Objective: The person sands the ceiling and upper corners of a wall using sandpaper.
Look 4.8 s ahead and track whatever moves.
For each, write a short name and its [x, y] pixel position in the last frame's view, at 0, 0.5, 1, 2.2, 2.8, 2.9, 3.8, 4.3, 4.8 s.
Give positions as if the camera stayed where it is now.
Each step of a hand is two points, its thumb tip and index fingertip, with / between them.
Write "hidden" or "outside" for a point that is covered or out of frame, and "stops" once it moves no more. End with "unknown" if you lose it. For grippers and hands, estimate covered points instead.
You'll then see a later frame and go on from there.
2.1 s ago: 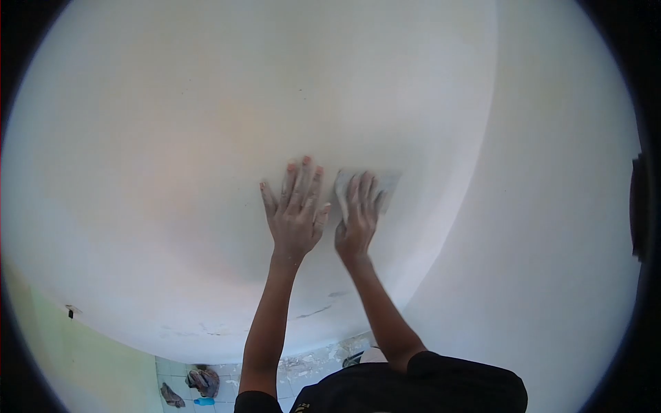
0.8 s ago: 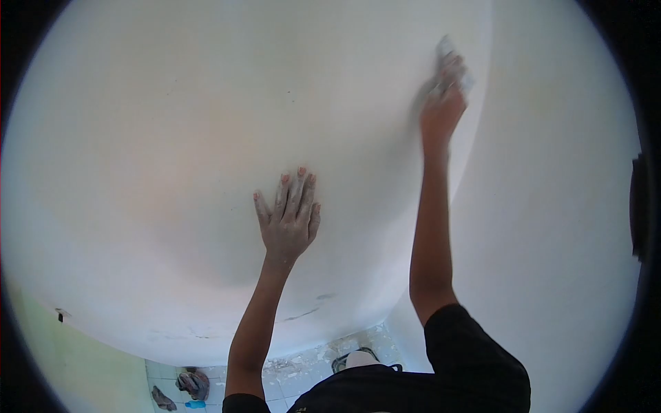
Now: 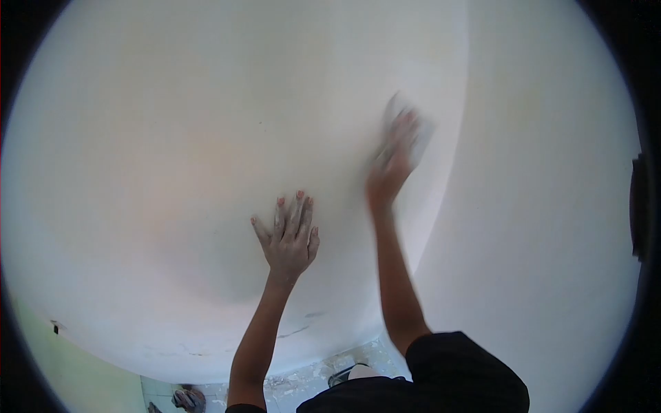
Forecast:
gray sandpaper sheet: [407, 130] [427, 113] [293, 142] [261, 140] [275, 129] [285, 154] [291, 225] [294, 242] [292, 249]
left hand: [312, 225]/[308, 199] [305, 225]/[299, 201] [276, 238]/[266, 218] [264, 256]/[245, 239] [264, 258]/[249, 241] [265, 257]/[247, 239] [264, 261]/[257, 241] unknown
right hand: [389, 145]/[403, 117] [416, 127]/[422, 106] [286, 170]/[275, 141] [257, 165]/[243, 135] [266, 157]/[258, 128] [277, 175]/[271, 146] [278, 241]/[277, 222] [285, 255]/[280, 237] [284, 255]/[279, 235]

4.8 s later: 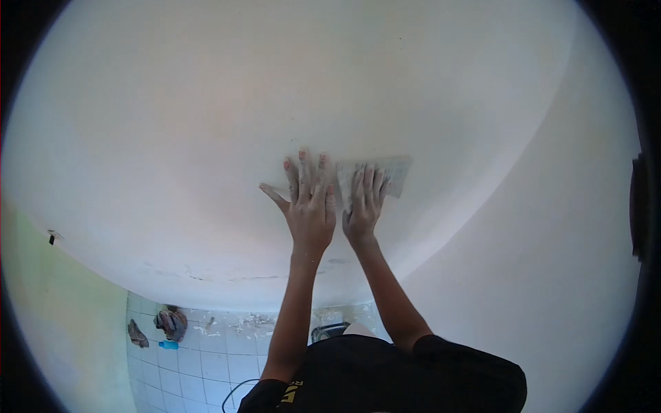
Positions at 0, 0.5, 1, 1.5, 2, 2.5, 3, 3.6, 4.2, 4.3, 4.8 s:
gray sandpaper sheet: [372, 181] [394, 158] [462, 124] [510, 114] [556, 90] [474, 73] [451, 174] [463, 195] [459, 212] [457, 187] [437, 213]
right hand: [358, 186]/[362, 161] [374, 169]/[385, 143] [436, 131]/[457, 108] [494, 116]/[509, 101] [542, 90]/[551, 75] [452, 94]/[455, 58] [439, 184]/[442, 164] [448, 198]/[459, 183] [452, 212]/[460, 206] [447, 195]/[461, 184] [432, 221]/[441, 216]

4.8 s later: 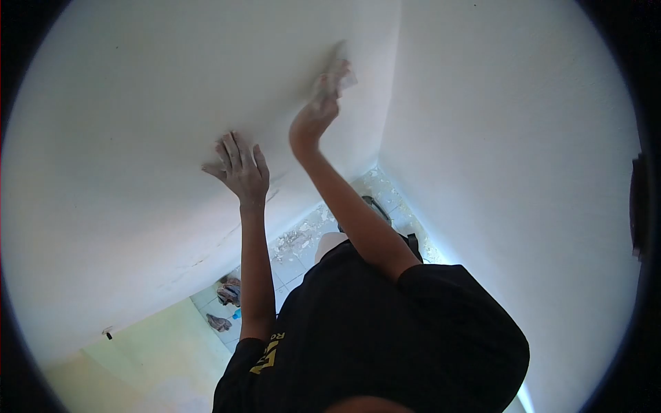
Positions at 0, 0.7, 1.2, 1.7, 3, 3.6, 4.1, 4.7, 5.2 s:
gray sandpaper sheet: [338, 70] [362, 92] [295, 129] [234, 73] [198, 10] [198, 120] [266, 166] [249, 180] [258, 182]
left hand: [256, 146]/[235, 131] [277, 146]/[265, 128] [256, 168]/[238, 161] [264, 176]/[242, 167] [291, 156]/[275, 136] [257, 192]/[227, 199] [255, 199]/[227, 201] [243, 205]/[220, 204] unknown
right hand: [335, 86]/[348, 71] [348, 101]/[356, 86] [297, 141]/[280, 133] [235, 101]/[208, 90] [189, 36]/[168, 3] [205, 135]/[184, 127] [272, 168]/[255, 176] [256, 182]/[239, 189] [258, 186]/[243, 190]

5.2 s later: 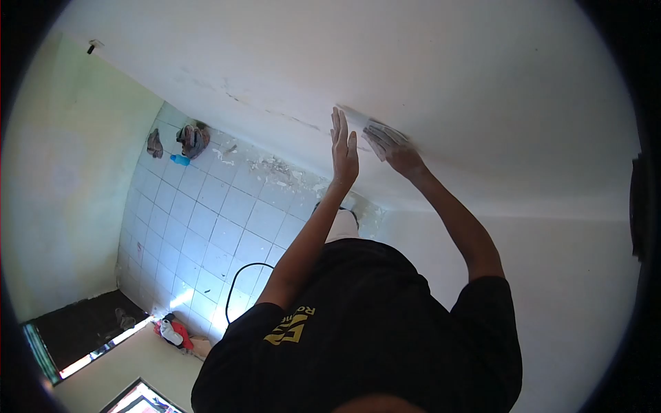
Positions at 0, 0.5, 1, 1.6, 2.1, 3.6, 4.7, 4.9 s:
gray sandpaper sheet: [385, 139] [392, 121] [458, 75] [444, 101] [468, 92] [419, 134] [344, 103] outside
right hand: [380, 140]/[370, 126] [384, 130]/[371, 114] [427, 85]/[428, 60] [424, 111]/[423, 92] [430, 112]/[426, 97] [418, 146]/[404, 130] [349, 116]/[332, 101] [374, 2]/outside

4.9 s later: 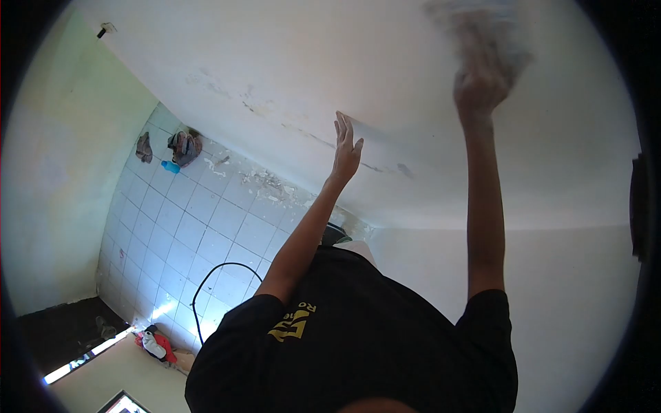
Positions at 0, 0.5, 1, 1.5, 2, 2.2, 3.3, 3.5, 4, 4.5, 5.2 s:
gray sandpaper sheet: [480, 26] [365, 80] [350, 101] [354, 128] [336, 126] [313, 48] [347, 141] [350, 142] [382, 89] [416, 98] [427, 5]
left hand: [360, 142]/[347, 113] [337, 138]/[327, 119] unknown
right hand: [450, 56]/[458, 28] [373, 99]/[357, 81] [356, 112]/[339, 99] [359, 135]/[346, 121] [332, 133]/[322, 118] [322, 71]/[303, 52] [357, 135]/[353, 127] [366, 135]/[365, 127] [485, 110]/[494, 93] [472, 121]/[483, 107] [470, 123]/[482, 108]

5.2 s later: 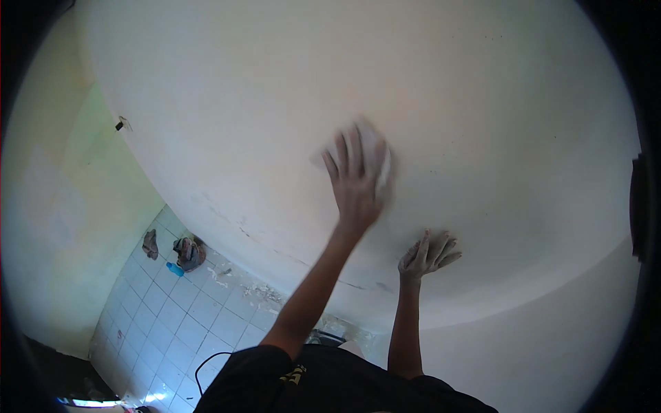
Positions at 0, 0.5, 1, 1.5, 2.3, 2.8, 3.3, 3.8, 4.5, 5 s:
gray sandpaper sheet: [358, 158] [359, 77] [346, 20] [330, 1] [399, 154] [420, 161] [388, 185] [381, 200] [332, 82] [345, 161]
left hand: [387, 177]/[380, 145] [400, 110]/[394, 69] [399, 58]/[387, 15] [379, 32]/outside [422, 161]/[434, 128] [444, 177]/[459, 140] [414, 193]/[417, 162] [403, 195]/[403, 166] [366, 108]/[354, 70] [368, 172]/[356, 142]
right hand: [418, 245]/[428, 228] [418, 244]/[428, 228] [427, 241]/[443, 222] [456, 217]/[483, 202] unknown

